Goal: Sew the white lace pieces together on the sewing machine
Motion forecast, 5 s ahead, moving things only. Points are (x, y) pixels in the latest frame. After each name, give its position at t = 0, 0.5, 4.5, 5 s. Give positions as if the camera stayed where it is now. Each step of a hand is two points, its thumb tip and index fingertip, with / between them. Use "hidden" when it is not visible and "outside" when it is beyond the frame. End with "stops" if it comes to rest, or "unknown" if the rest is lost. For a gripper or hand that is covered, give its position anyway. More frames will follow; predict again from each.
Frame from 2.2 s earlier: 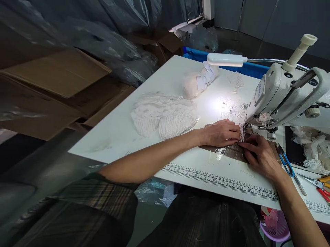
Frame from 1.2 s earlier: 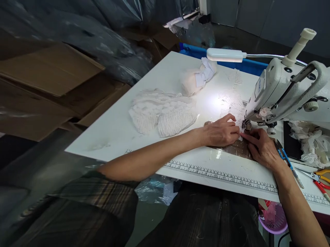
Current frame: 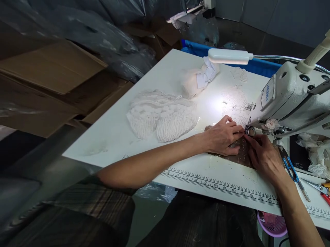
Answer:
white lace piece: (239, 115) (238, 113) (223, 130) (224, 129)
left hand: (240, 146)/(242, 138) (240, 146)/(244, 134) (218, 114)/(211, 123) (219, 114)/(210, 123)
right hand: (250, 146)/(244, 135) (264, 134)/(258, 140) unknown

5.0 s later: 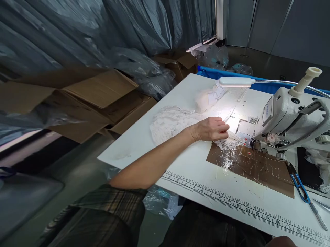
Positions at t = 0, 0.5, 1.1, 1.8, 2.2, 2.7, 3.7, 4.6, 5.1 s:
white lace piece: (230, 141) (236, 140) (231, 143) (234, 143) (235, 145) (235, 149) (234, 148) (239, 142) (239, 128)
blue-handled thread snips: (298, 183) (298, 183) (295, 175) (275, 164) (300, 147) hidden hidden (290, 163) (290, 163)
left hand: (226, 127)/(218, 135) (235, 130)/(244, 126) (243, 143)/(238, 139) (245, 143)/(247, 132) (247, 146)/(250, 135) (247, 149)/(254, 135) (245, 152)/(251, 133) (241, 135)/(232, 133) (239, 138)/(244, 136)

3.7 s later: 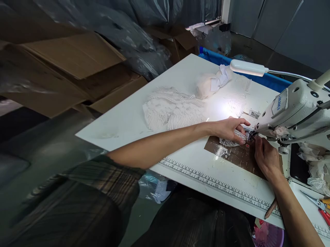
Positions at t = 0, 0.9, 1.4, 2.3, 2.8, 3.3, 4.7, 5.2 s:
white lace piece: (233, 139) (238, 133) (241, 120) (239, 115) (239, 114) (247, 122) (248, 117) (248, 117)
left hand: (244, 144)/(251, 126) (241, 127)/(232, 125) (239, 130)/(244, 129) (239, 130)/(244, 128) (239, 130)/(244, 128) (242, 132)/(247, 122) (160, 93)/(162, 92) (162, 98)/(164, 98)
right hand: (255, 136)/(251, 142) (271, 152)/(276, 143) unknown

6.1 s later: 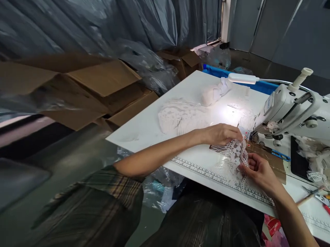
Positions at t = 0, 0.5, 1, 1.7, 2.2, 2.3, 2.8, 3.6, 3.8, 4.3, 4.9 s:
white lace piece: (235, 156) (250, 158) (238, 155) (236, 152) stops
blue-handled thread snips: (276, 153) hidden hidden (275, 153) (281, 148) stops
left hand: (233, 136)/(243, 143) (240, 155)/(242, 150) (246, 153)/(242, 138) (237, 148)/(238, 136) (233, 145)/(234, 134) (236, 145)/(235, 132) (236, 144)/(234, 131) (236, 146)/(234, 132) (236, 145)/(234, 132) (236, 141)/(233, 133) (231, 139)/(232, 133)
right hand: (237, 165)/(240, 160) (260, 150)/(266, 150) (251, 148)/(248, 147) (281, 160)/(279, 148) (262, 151)/(259, 148) (252, 153)/(246, 145) (252, 152)/(244, 144) (249, 159)/(240, 152) stops

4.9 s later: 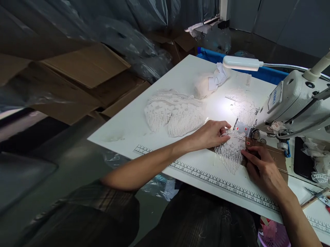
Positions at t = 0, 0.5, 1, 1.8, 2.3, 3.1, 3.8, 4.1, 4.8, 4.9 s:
white lace piece: (232, 150) (234, 154) (237, 149) (240, 147) (240, 146) (243, 140) (242, 134) (245, 135) stops
thin wooden-handled tool: (312, 200) (312, 200) (312, 200) (312, 200) (312, 200) (312, 200) (312, 200) (312, 200) (298, 159) hidden
left hand: (230, 137)/(230, 129) (243, 149)/(242, 146) (246, 145)/(247, 136) (245, 145)/(249, 137) (246, 144)/(247, 139) (245, 144)/(247, 138) (242, 120)/(245, 117) (239, 146)/(244, 144) (242, 148)/(241, 149) (243, 150)/(242, 149)
right hand: (249, 160)/(239, 151) (249, 160)/(239, 152) (252, 155)/(245, 145) (251, 154)/(245, 145) (251, 152)/(245, 144) (251, 149)/(247, 138) (263, 158)/(255, 146) (307, 206)/(296, 190) (294, 158)/(290, 148) (275, 156)/(267, 147)

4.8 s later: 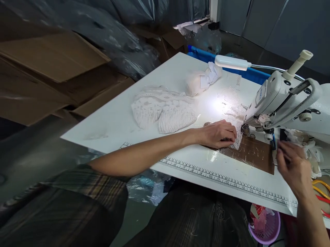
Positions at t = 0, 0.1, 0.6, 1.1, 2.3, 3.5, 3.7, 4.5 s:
white lace piece: (236, 130) (235, 130) (236, 129) (235, 129) (232, 119) (234, 113) (234, 112) (238, 115)
left hand: (233, 143)/(232, 145) (234, 145)/(233, 144) (235, 142)/(233, 144) (234, 144)/(232, 146) (234, 149)/(233, 142) (236, 147)/(239, 134) (236, 147)/(239, 133) (240, 112)/(237, 109)
right hand: (278, 150)/(275, 141) (262, 148)/(255, 142) (248, 141)/(241, 134) (247, 143)/(238, 136) (245, 143)/(238, 135) (255, 137)/(252, 142) (257, 133)/(252, 141) (247, 142)/(244, 133)

